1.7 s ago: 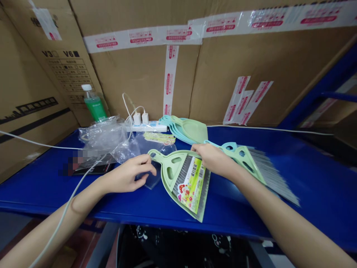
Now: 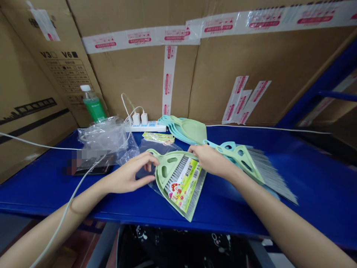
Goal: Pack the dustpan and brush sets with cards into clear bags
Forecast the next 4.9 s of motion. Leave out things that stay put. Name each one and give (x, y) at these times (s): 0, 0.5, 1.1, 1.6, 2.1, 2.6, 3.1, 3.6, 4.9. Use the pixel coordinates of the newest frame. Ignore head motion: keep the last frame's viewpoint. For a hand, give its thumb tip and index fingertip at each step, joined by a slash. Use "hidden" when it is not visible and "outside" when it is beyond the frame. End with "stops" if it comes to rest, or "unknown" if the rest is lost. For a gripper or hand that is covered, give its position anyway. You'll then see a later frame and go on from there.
green dustpan and brush set with card: (177, 179) (179, 178) (177, 180) (177, 182) (175, 184) (170, 182) (166, 182) (160, 186) (163, 176)
clear plastic bag: (150, 162) (152, 165) (151, 168) (148, 172) (149, 174) (152, 176) (154, 177) (153, 182) (161, 179)
left hand: (154, 175)/(158, 168) (137, 155)/(142, 145) (134, 160)/(146, 155) (139, 155)/(141, 154) (143, 158)/(140, 153) (139, 156)/(140, 154) (139, 154)/(141, 151) (137, 154)/(140, 149) (134, 153)/(138, 150)
right hand: (200, 159)/(189, 159) (200, 157)/(189, 158) (198, 159)/(187, 160) (191, 154)/(183, 160) (191, 154)/(182, 160) (184, 157)/(180, 161) (182, 158)/(182, 166) (180, 157)/(175, 164) (184, 149)/(191, 166)

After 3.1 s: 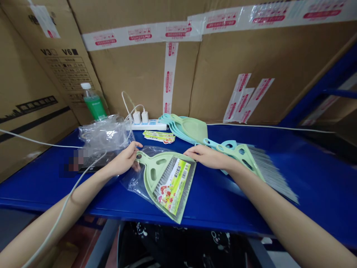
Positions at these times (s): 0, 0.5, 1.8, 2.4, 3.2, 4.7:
green dustpan and brush set with card: (166, 180) (161, 183) (163, 173) (164, 170) (162, 167) (164, 166)
clear plastic bag: (154, 175) (153, 180) (161, 177) (163, 174) (166, 172) (170, 171)
left hand: (139, 152)/(141, 149) (138, 152)/(141, 147) (134, 151)/(139, 148) (131, 152)/(138, 149) (129, 151)/(135, 152) (155, 183)/(164, 188)
right hand: (183, 156)/(183, 164) (181, 156)/(175, 162) (184, 147)/(191, 164) (190, 155)/(188, 158) (190, 157)/(188, 152) (191, 150)/(182, 153)

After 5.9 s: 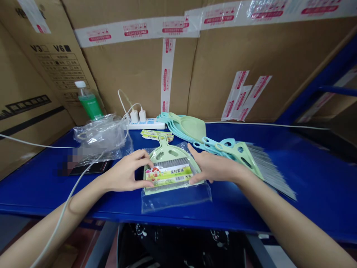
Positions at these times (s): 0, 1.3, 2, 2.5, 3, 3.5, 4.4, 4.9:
left hand: (155, 185)/(153, 171) (154, 184)/(158, 176) (154, 180)/(157, 183) (149, 180)/(154, 185) (144, 191)/(157, 187) (152, 187)/(158, 185) (153, 177)/(159, 176) (152, 177)/(158, 177)
right hand: (188, 184)/(185, 148) (188, 154)/(181, 149) (181, 184)/(185, 186) (183, 188)/(186, 181) (185, 183)/(185, 178) (187, 193)/(187, 177) (185, 177)/(182, 181) (188, 181)/(177, 179)

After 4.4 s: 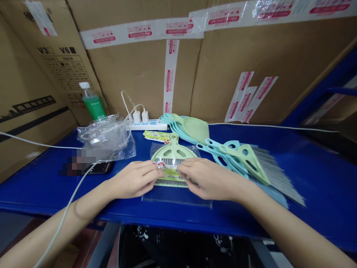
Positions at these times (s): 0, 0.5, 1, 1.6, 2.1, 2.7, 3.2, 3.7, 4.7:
left hand: (155, 178)/(161, 178) (155, 178)/(161, 179) (155, 180)/(160, 183) (152, 180)/(159, 185) (153, 179)/(158, 184) (150, 181)/(156, 188) (141, 182)/(154, 188) (152, 189)/(151, 193) (158, 175)/(156, 181)
right hand: (188, 180)/(185, 183) (191, 184)/(180, 181) (194, 184)/(184, 183) (199, 185)/(192, 187) (203, 184)/(196, 189) (210, 187)/(198, 190) (200, 182)/(199, 185) (200, 186)/(198, 185) (196, 185)/(195, 183)

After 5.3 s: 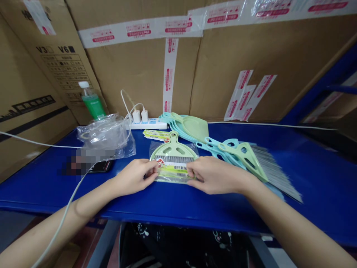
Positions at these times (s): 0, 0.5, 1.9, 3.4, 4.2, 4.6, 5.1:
left hand: (156, 173)/(155, 178) (156, 172)/(156, 174) (149, 169)/(164, 172) (154, 169)/(166, 169) (144, 163)/(149, 171) (153, 166)/(147, 172) (154, 166)/(147, 171)
right hand: (189, 182)/(196, 181) (196, 175)/(191, 175) (201, 172)/(191, 176) (195, 175)/(184, 178) (208, 171)/(193, 175) (209, 168)/(196, 175) (210, 167)/(196, 176)

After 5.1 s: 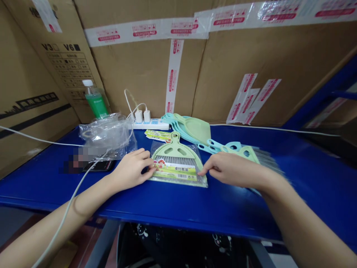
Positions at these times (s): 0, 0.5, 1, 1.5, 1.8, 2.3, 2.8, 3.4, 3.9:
left hand: (156, 167)/(148, 172) (155, 167)/(156, 170) (156, 173)/(170, 172) (154, 171)/(168, 172) (152, 168)/(164, 171) (147, 162)/(156, 171) (145, 162)/(150, 172) (150, 166)/(149, 172) (153, 167)/(150, 173)
right hand: (213, 169)/(198, 178) (207, 168)/(199, 178) (188, 175)/(171, 175) (195, 174)/(178, 177) (201, 173)/(184, 176) (211, 171)/(194, 177) (214, 169)/(198, 178) (209, 167)/(201, 178) (195, 167)/(205, 174)

